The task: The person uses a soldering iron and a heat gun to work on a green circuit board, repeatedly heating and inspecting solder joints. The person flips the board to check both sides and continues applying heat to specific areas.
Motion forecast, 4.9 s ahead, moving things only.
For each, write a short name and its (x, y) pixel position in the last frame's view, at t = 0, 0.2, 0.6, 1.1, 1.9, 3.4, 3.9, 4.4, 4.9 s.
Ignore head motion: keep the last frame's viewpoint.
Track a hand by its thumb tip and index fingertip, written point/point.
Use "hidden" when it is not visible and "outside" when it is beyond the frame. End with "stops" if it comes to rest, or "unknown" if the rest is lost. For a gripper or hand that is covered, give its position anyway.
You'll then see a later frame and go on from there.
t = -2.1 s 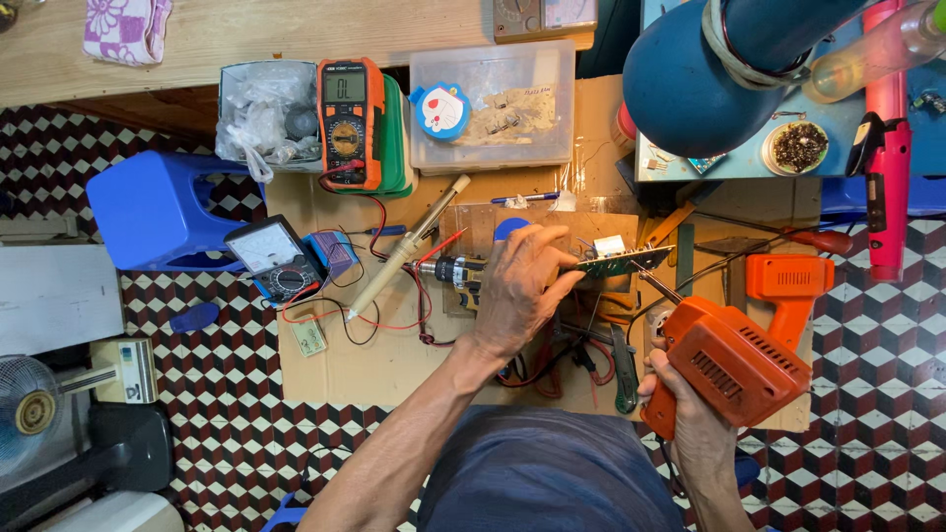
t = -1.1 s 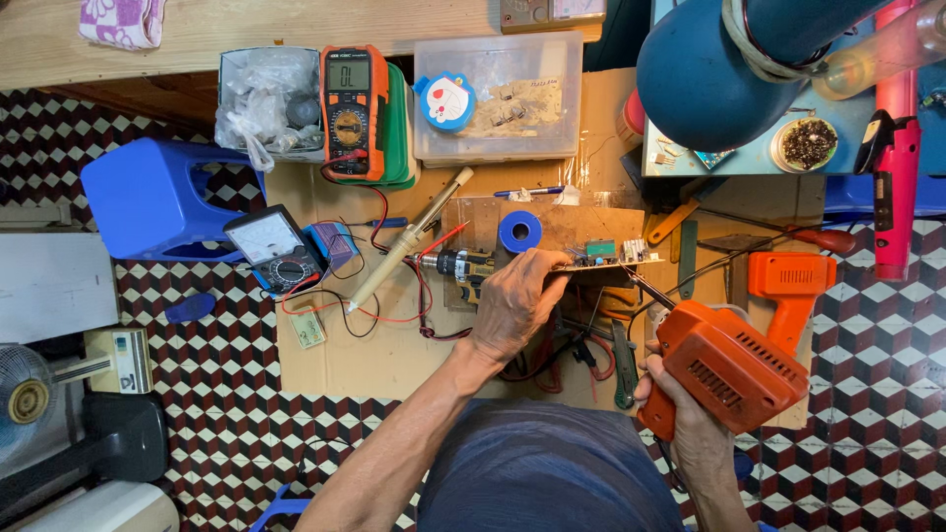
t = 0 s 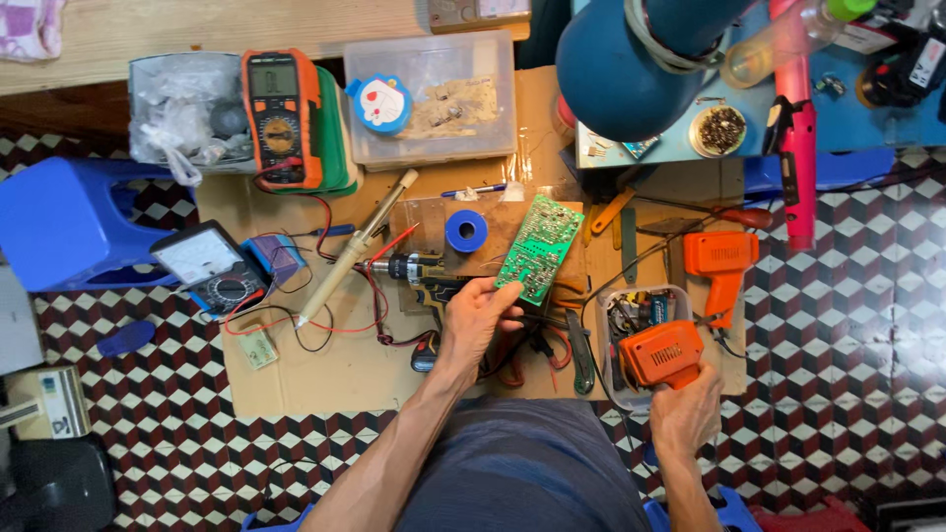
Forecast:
green circuit board: (540, 248) (549, 249) (608, 207) (636, 164) (643, 172) (615, 187) (605, 193) stops
orange soldering gun: (662, 355) (649, 346) (641, 345) stops
left hand: (513, 288)/(508, 284) (522, 281)/(519, 279) (549, 235)/(547, 218) (589, 171)/(593, 166) (576, 180)/(577, 172) (563, 196)/(548, 155) (549, 191)/(555, 184) (542, 191)/(559, 192) (554, 196)/(560, 197)
right hand: (666, 382)/(702, 363) (653, 349)/(706, 327) (641, 193)/(647, 167) (648, 157)/(658, 128) (658, 176)/(687, 115) (639, 170)/(635, 174) (633, 177)/(630, 174) (634, 182)/(631, 180) (636, 185)/(637, 178)

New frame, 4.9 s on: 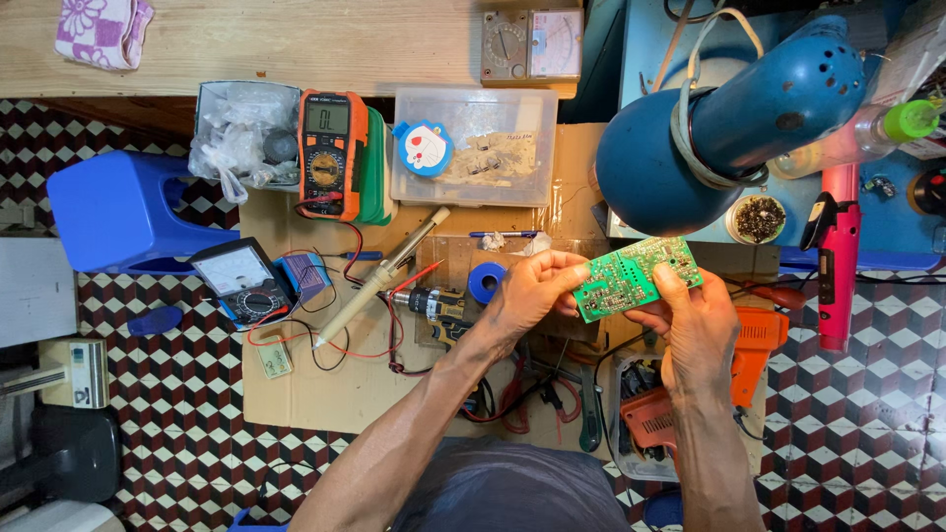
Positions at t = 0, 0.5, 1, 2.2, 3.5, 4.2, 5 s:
green circuit board: (636, 276) (640, 255) (653, 256) (657, 248) (659, 246) (666, 242) (671, 241)
left hand: (581, 268)/(587, 266) (593, 260)/(593, 248) (600, 253)/(601, 252) (610, 228)/(612, 245) (615, 230)/(614, 238) (618, 227)/(617, 227) (617, 223)/(616, 229)
right hand: (665, 270)/(667, 259) (673, 264)/(669, 235) (669, 268)/(679, 228) (677, 258)/(699, 200) (681, 260)/(702, 202) (688, 253)/(707, 202) (691, 252)/(709, 204)

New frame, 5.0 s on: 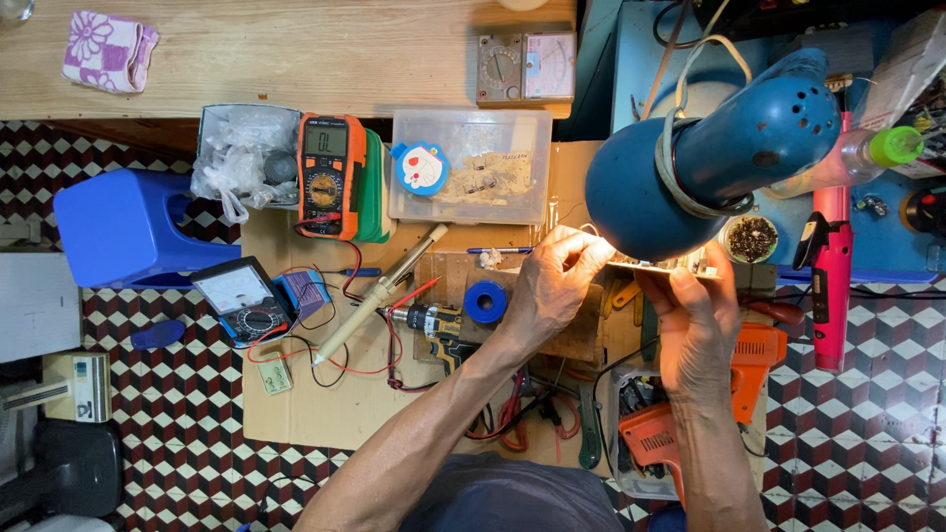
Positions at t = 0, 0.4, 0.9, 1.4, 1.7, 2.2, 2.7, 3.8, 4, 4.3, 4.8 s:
green circuit board: (658, 265) (625, 268) (619, 327) (528, 332) (546, 344) (585, 330) (607, 301) (618, 298) stops
black magnifying glass with stand: hidden hidden outside outside outside (895, 425) (582, 338) stops
left hand: (605, 247)/(606, 251) (592, 267)/(573, 238) (596, 331)/(608, 310) (513, 326)/(521, 312) (544, 350)/(538, 324) (592, 352)/(576, 294) (592, 315)/(581, 285) (610, 315)/(602, 301) (613, 316)/(600, 296) (615, 314)/(588, 289) (616, 314)/(589, 291)
right hand: (677, 276)/(696, 227) (668, 291)/(693, 247) (650, 363)/(681, 319) outside outside (836, 473)/(830, 441) (605, 385)/(603, 358) stops

